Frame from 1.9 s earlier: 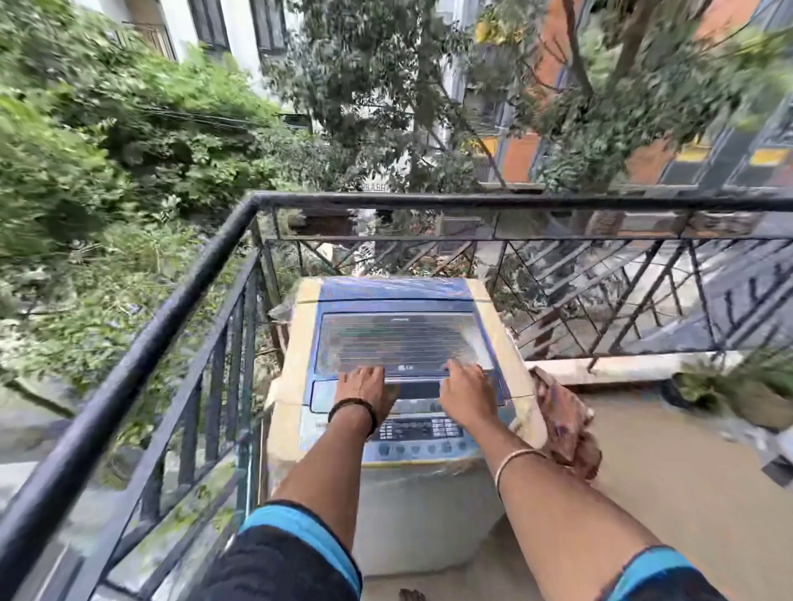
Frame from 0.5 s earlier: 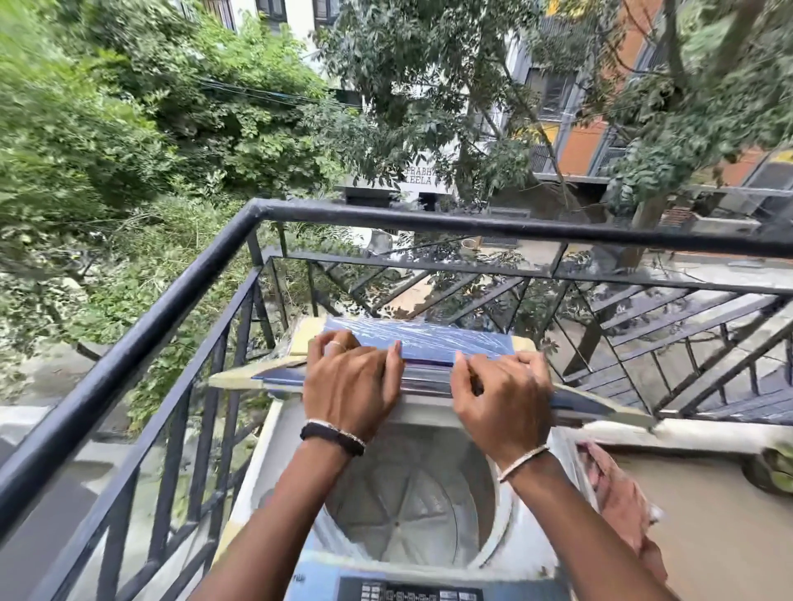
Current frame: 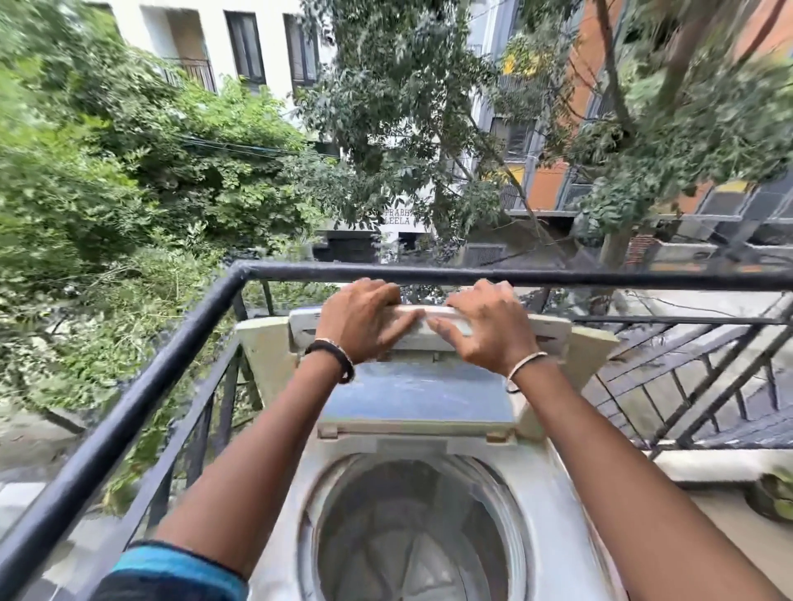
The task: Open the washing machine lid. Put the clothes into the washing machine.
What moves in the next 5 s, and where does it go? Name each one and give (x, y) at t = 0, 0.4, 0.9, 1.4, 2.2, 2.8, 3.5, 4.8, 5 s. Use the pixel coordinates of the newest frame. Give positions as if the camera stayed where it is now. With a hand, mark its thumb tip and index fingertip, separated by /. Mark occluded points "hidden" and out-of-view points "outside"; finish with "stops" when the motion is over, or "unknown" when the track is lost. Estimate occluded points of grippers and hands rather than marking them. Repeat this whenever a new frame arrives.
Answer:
rust-orange cloth: (640, 578) (640, 578) (640, 578) (640, 578) (640, 578) (640, 578) (624, 541) outside outside
left hand: (418, 307)/(391, 308) (396, 306)/(384, 267) (375, 333)/(364, 282) (398, 420)/(392, 367) outside/(694, 590) (679, 565)/(650, 537) (624, 548)/(595, 529) outside/(767, 431) outside
right hand: (433, 318)/(459, 319) (442, 275)/(455, 285) (454, 282)/(469, 285) (498, 384)/(505, 363) outside outside (648, 571)/(655, 580) outside outside

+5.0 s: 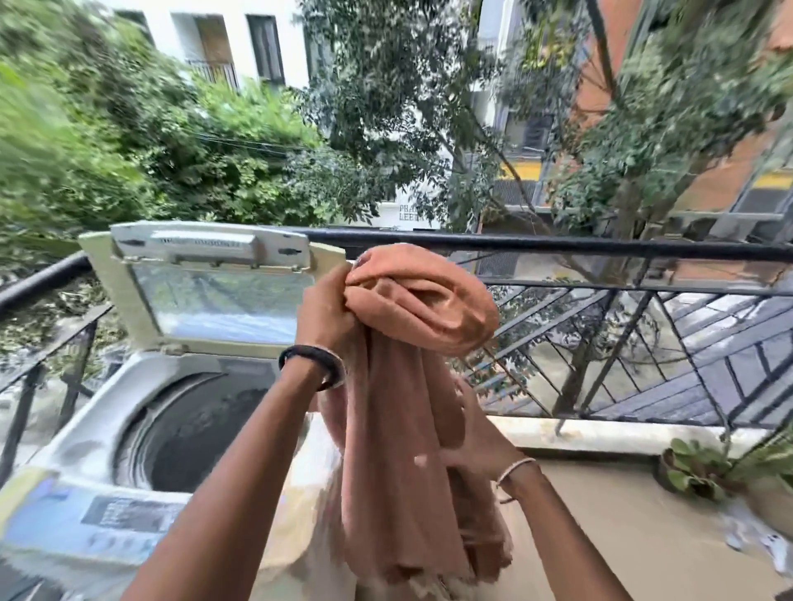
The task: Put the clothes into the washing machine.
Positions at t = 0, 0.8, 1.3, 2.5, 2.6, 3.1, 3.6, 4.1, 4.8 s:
rust-orange cloth: (409, 397) (212, 257) (236, 392) (333, 480) (334, 479) (306, 402) (132, 305) (227, 425) (232, 477)
left hand: (361, 295)/(366, 281) (68, 173)/(70, 146) (136, 361)/(163, 329) (312, 460)/(319, 399) (313, 456)/(318, 399) (274, 411)/(261, 340) (81, 278)/(39, 230) (157, 369)/(159, 351) (263, 404)/(264, 400)
right hand: (416, 463)/(445, 376) (237, 195)/(227, 205) (240, 336)/(240, 339) (374, 469)/(379, 463) (383, 477)/(376, 459) (304, 359)/(295, 347) (82, 221)/(60, 200) (237, 377)/(229, 363) (320, 405)/(314, 396)

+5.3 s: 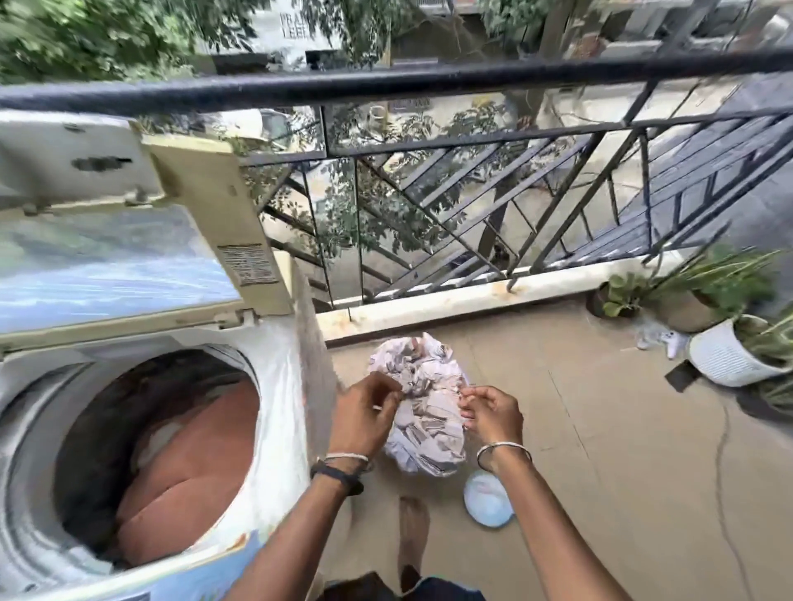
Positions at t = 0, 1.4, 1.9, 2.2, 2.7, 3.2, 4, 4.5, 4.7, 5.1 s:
white and beige striped sheet: (421, 403) (424, 380) (439, 363) (445, 375) (440, 299) (439, 224) outside outside (87, 438) (185, 447)
left hand: (395, 395)/(398, 393) (413, 401)/(413, 394) (432, 389)/(425, 358) (414, 340)/(417, 325) (453, 170)/(444, 190) outside unknown
right hand: (468, 407)/(462, 400) (446, 417)/(450, 417) (439, 363)/(441, 360) (463, 327)/(461, 319) (432, 355)/(461, 285) (457, 241)/(462, 237) unknown

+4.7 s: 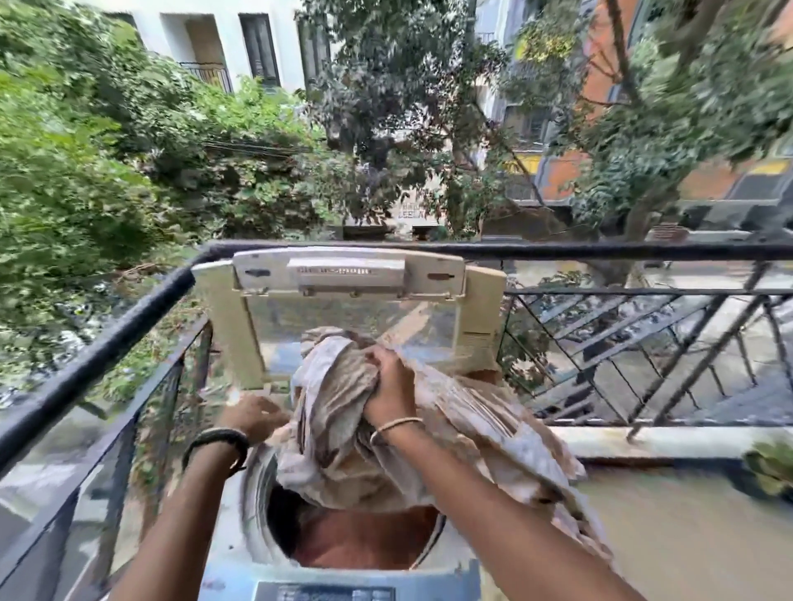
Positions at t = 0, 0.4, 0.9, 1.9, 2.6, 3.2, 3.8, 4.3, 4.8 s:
white and beige striped sheet: (396, 434) (437, 472) (462, 470) (390, 418) (421, 491) (442, 508) (446, 487) (393, 437) (330, 438)
left hand: (290, 421)/(280, 430) (377, 444)/(366, 441) (473, 471)/(444, 404) (346, 377)/(336, 351) (378, 487)/(365, 457) (489, 508)/(471, 418) (454, 433)/(453, 421) (363, 447)/(353, 425) (280, 442)/(273, 402)
right hand: (355, 372)/(351, 363) (377, 475)/(376, 455) (540, 529)/(561, 456) (412, 343)/(410, 324) (418, 475)/(414, 454) (500, 524)/(541, 482) (513, 438)/(508, 428) (401, 360)/(412, 346) (335, 339)/(345, 332)

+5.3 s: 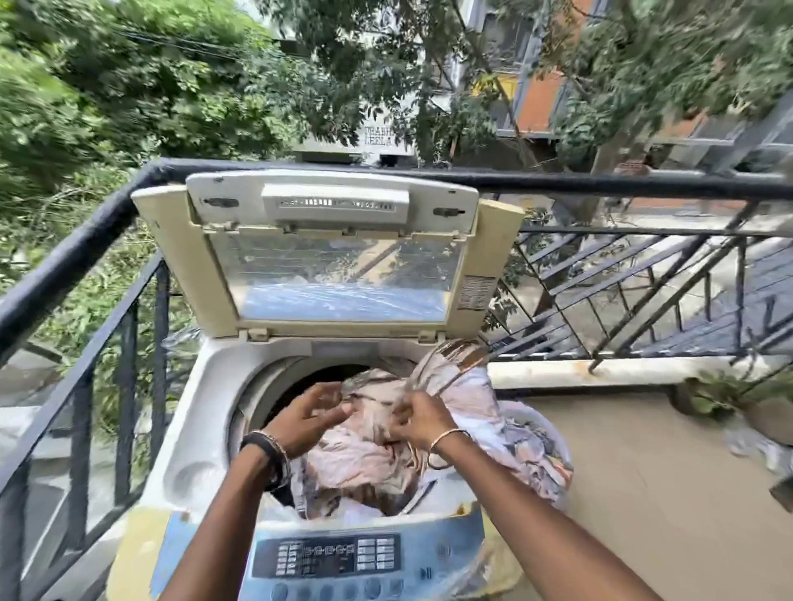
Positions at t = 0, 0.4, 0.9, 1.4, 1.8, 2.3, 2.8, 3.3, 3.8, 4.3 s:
white and beige striped sheet: (390, 440) (404, 443) (398, 434) (347, 410) (308, 390) (359, 438) (336, 445) stops
left hand: (358, 409)/(345, 389) (387, 426)/(385, 409) (417, 438)/(391, 392) (280, 372)/(265, 344) (241, 311)/(217, 277) (376, 449)/(374, 430) (541, 406)/(541, 409) (574, 419)/(576, 418) (547, 438)/(546, 443) (526, 453)/(526, 454)
right hand: (391, 434)/(393, 427) (499, 457)/(501, 423) (473, 367)/(465, 354) (361, 398)/(353, 343) (381, 408)/(390, 414) (472, 401)/(468, 396) (589, 430)/(582, 420) (632, 461)/(633, 462) (581, 471)/(581, 469) (558, 470)/(563, 474)

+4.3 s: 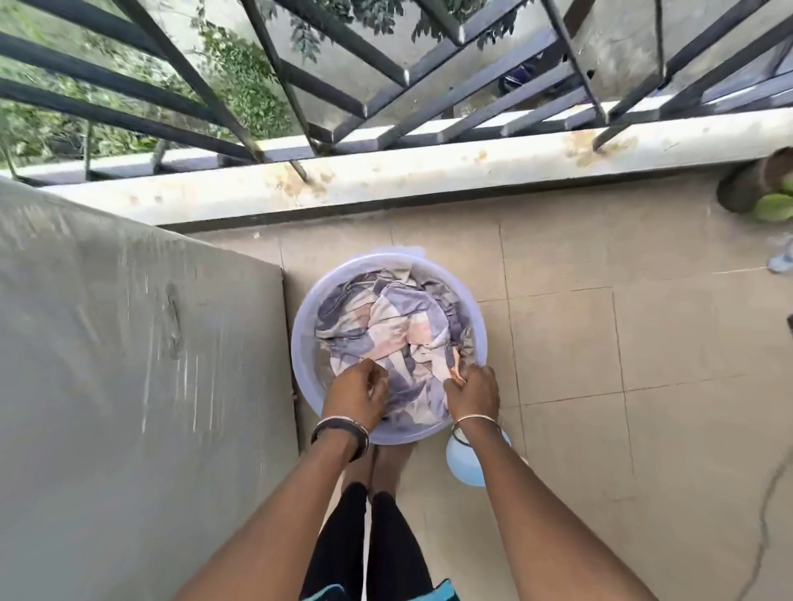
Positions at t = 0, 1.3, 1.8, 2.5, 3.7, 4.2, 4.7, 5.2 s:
purple, pink and orange patterned sheet: (394, 344) (390, 512) hidden hidden hidden hidden outside hidden
left hand: (381, 380)/(382, 382) (324, 519)/(374, 402) unknown

